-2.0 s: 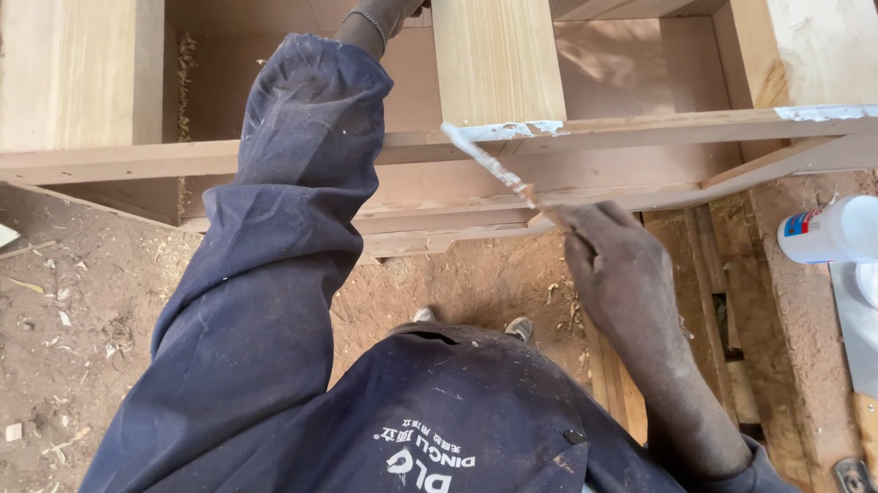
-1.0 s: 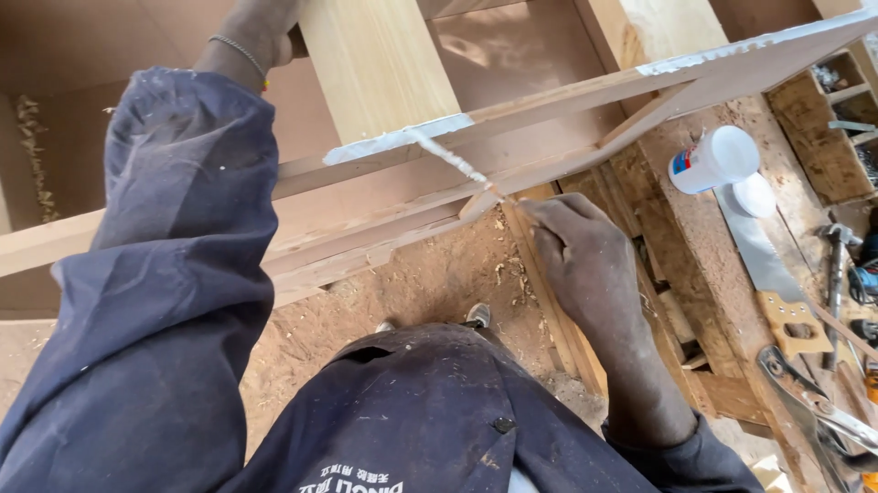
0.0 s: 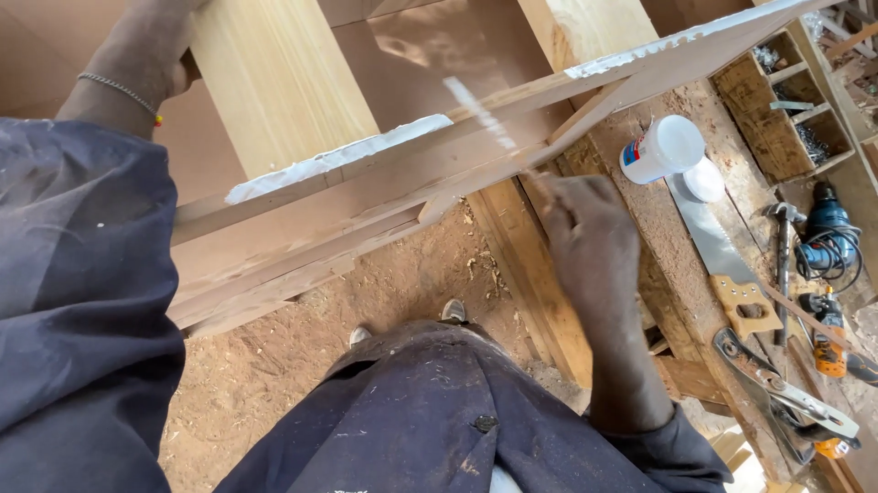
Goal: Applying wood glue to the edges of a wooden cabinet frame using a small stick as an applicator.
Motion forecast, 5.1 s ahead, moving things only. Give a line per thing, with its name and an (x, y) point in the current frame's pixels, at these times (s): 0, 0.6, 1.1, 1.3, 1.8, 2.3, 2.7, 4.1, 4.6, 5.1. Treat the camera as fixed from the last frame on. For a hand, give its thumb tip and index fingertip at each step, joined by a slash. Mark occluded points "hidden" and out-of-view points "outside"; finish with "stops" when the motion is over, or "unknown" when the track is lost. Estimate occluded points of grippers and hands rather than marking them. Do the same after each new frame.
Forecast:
thin wooden glue applicator stick: (516, 155) (485, 183) (547, 175) (561, 150) (597, 135) (619, 128) (592, 132) (701, 113) (755, 158) (708, 171)
right hand: (550, 205)/(533, 186) (535, 217)/(516, 193) (568, 222)/(558, 206) (582, 195)/(574, 171) (605, 184)/(597, 164) (637, 168)/(631, 147) (610, 178)/(600, 161) (710, 137)/(704, 117) (778, 168)/(757, 160) (725, 181)/(716, 174)

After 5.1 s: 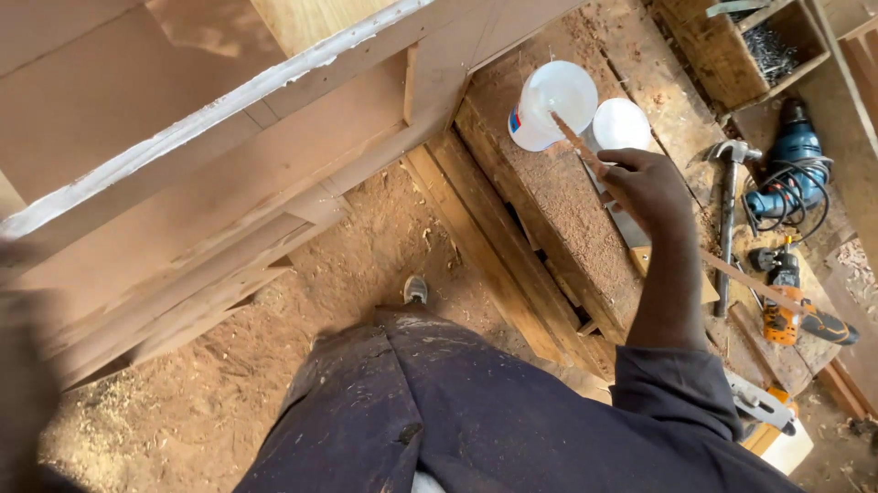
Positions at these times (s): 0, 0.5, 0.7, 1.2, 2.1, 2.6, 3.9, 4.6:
thin wooden glue applicator stick: (582, 147) (602, 145) (596, 142) (570, 164) (39, 489) (41, 440) outside outside
white plastic glue tub with red and blue label: (553, 105) (553, 105) (553, 105) (521, 135) outside outside outside outside
left hand: (62, 359)/(58, 347) (380, 296)/(381, 269) (353, 281)/(348, 258) (351, 255)/(375, 242) outside outside outside outside
right hand: (600, 160)/(595, 147) (594, 113)/(594, 141) (580, 125)/(588, 129) (560, 134)/(559, 143) (31, 484)/(62, 452) (54, 446)/(77, 427) outside outside

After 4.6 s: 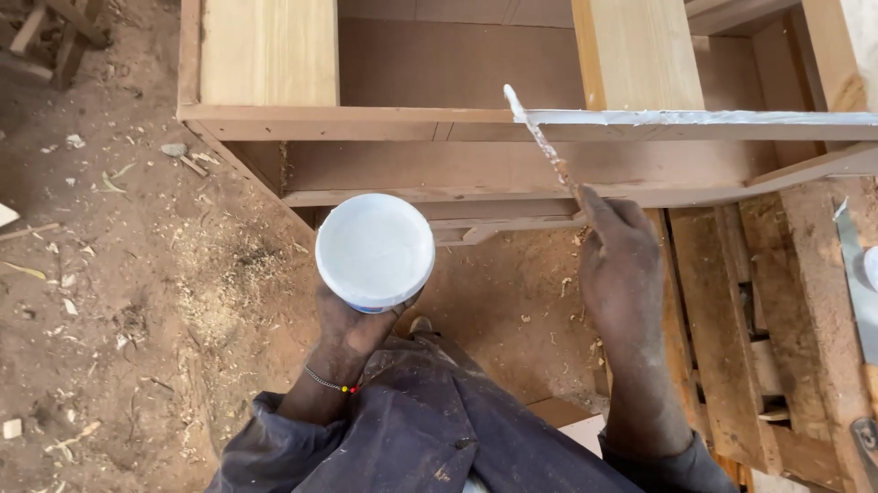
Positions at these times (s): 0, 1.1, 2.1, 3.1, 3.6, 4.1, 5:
thin wooden glue applicator stick: (564, 175) (456, 200) (350, 198) (336, 229) (336, 191) (289, 174) (304, 278)
white plastic glue tub with red and blue label: (375, 253) (301, 251) (286, 251) (258, 258) (244, 260) (236, 261) (269, 260)
left hand: (331, 234)/(374, 226) (235, 231)/(294, 220) (206, 249)/(263, 227) (182, 250)/(242, 231) (167, 250)/(228, 234) (157, 259)/(217, 239) (184, 263)/(249, 228)
right hand: (600, 237)/(580, 192) (476, 281)/(463, 222) (397, 273)/(371, 218) (355, 278)/(351, 220) (375, 270)/(351, 204) (340, 250)/(309, 184) (353, 282)/(319, 261)

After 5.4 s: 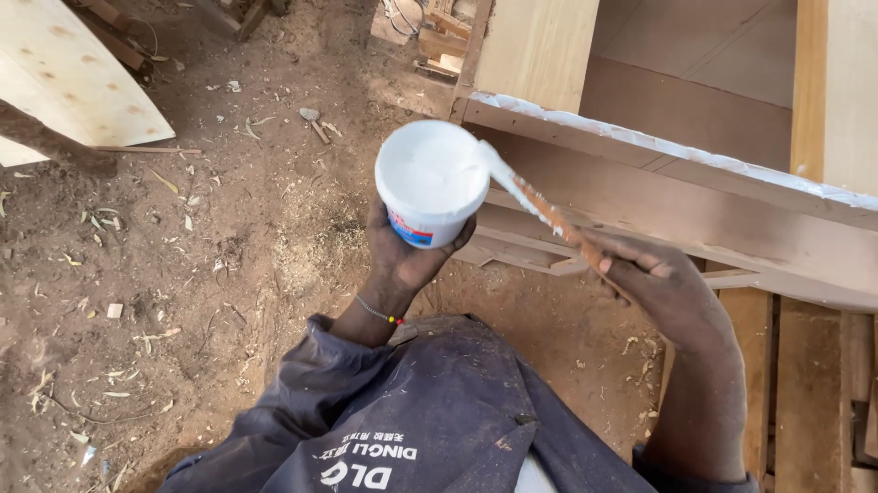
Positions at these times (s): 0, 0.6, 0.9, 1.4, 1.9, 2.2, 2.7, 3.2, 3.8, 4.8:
thin wooden glue applicator stick: (565, 229) (554, 165) (532, 147) (531, 154) (523, 159) (560, 153) (540, 153) (534, 174) (522, 116) (480, 84)
white plastic glue tub with red and blue label: (431, 183) (401, 198) (395, 208) (398, 211) (399, 215) (397, 215) (393, 214) (390, 212) (369, 208) (341, 175)
left hand: (383, 183)/(430, 165) (369, 204)/(408, 187) (359, 210)/(398, 194) (358, 210)/(399, 196) (360, 213)/(401, 200) (357, 213)/(398, 201) (353, 212)/(395, 200) (350, 209)/(392, 197) (334, 208)/(372, 190) (292, 167)/(345, 159)
right hand: (592, 260)/(575, 230) (586, 209)/(569, 167) (577, 206)/(551, 158) (590, 206)/(552, 170) (585, 206)/(546, 177) (610, 196)/(574, 166) (584, 207)/(555, 169) (574, 214)/(545, 171) (563, 166)/(530, 128) (532, 126)/(500, 83)

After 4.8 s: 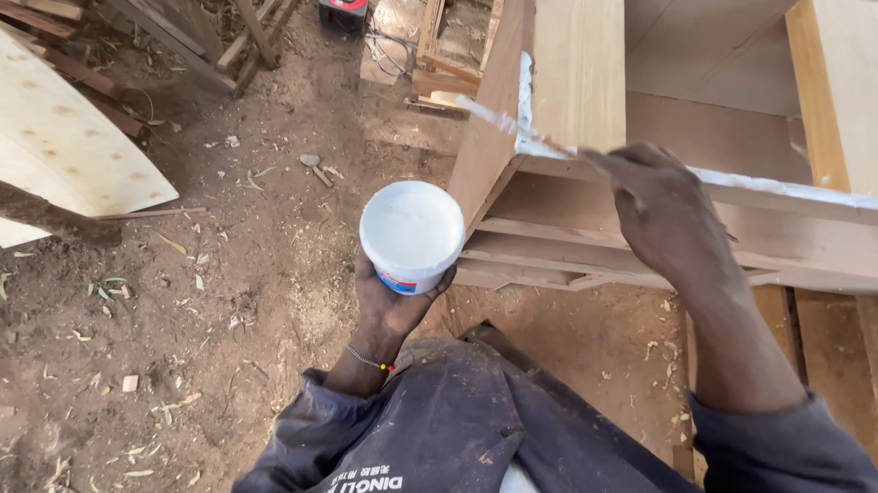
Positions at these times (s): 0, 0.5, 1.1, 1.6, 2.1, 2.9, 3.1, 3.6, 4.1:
thin wooden glue applicator stick: (562, 148) (603, 174) (621, 69) (588, 85) (591, 31) (580, 12) outside (526, 37) (594, 31)
white plastic glue tub with red and blue label: (412, 237) (448, 182) (456, 10) (403, 54) (383, 73) (385, 74) (393, 66) (443, 86) (431, 8)
left hand: (368, 237)/(410, 220) (404, 181)/(443, 163) (413, 8)/outside (374, 53)/(414, 46) (354, 68)/(399, 65) (355, 68)/(393, 64) (362, 60)/(402, 59) (395, 61)/(432, 66) (391, 6)/(439, 5)
right hand: (619, 182)/(582, 146) (653, 180)/(604, 158) (658, 93)/(640, 68) (641, 107)/(610, 86) (639, 68)/(612, 33) (620, 40)/(591, 16) (633, 17)/outside (581, 42)/(545, 34) (625, 40)/(602, 39)

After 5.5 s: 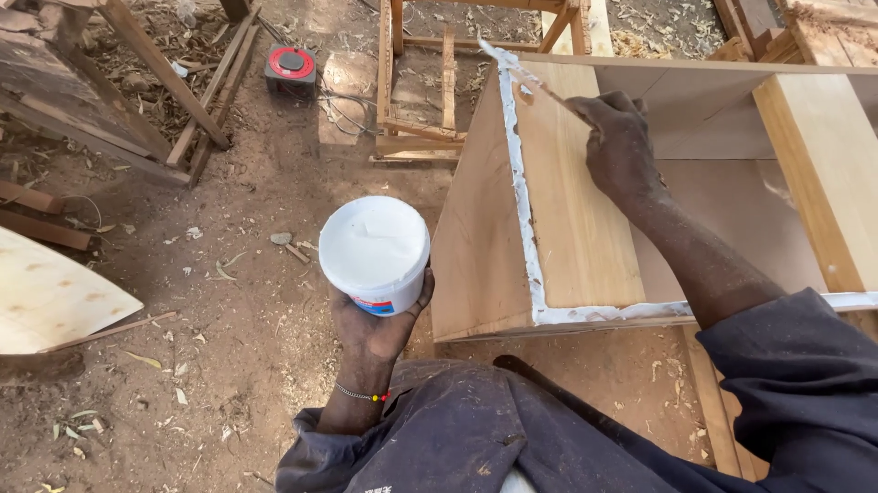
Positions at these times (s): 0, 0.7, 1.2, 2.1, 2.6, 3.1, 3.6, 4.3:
thin wooden glue applicator stick: (556, 97) (586, 101) (619, 110) (631, 111) (629, 117) (656, 106) (561, 223) (666, 174)
white plastic glue tub with red and blue label: (375, 255) (389, 255) (390, 257) (410, 250) (418, 248) (427, 244) (446, 240) (453, 176)
left hand: (346, 260)/(378, 239) (351, 260)/(398, 239) (362, 263)/(397, 241) (373, 250)/(420, 236) (387, 245)/(426, 234) (398, 245)/(436, 228) (406, 235)/(436, 218) (405, 185)/(452, 158)
right hand: (597, 131)/(571, 102) (619, 126)/(600, 107) (660, 145)/(624, 118) (674, 158)/(644, 119) (669, 154)/(639, 118) (688, 162)/(659, 114) (615, 238)/(573, 216) (693, 198)/(668, 177)

